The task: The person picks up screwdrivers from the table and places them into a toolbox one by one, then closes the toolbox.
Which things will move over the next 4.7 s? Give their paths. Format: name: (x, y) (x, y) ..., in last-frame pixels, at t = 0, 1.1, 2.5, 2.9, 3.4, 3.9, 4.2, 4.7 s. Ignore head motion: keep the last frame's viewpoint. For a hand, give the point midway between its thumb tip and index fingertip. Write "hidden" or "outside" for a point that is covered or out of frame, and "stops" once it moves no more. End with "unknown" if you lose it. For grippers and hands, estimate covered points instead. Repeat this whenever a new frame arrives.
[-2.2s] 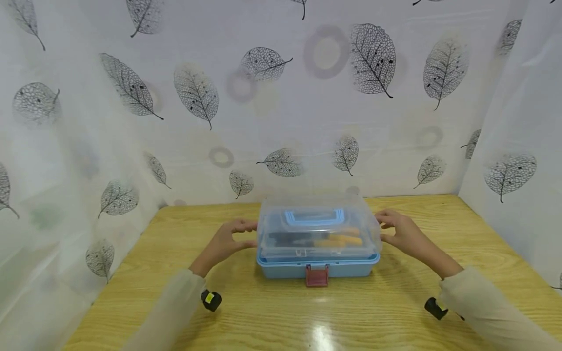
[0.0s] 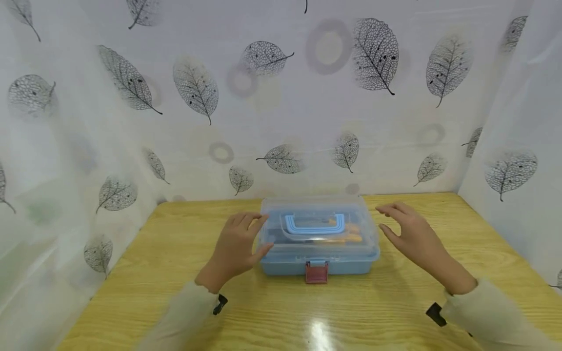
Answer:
pink toolbox latch: (317, 273) (315, 273) (313, 258) (313, 257) (312, 258) (312, 259) (312, 263) (311, 264)
left hand: (270, 230) (287, 235) stops
right hand: (376, 221) (315, 287) (310, 260) (311, 257) (309, 261) stops

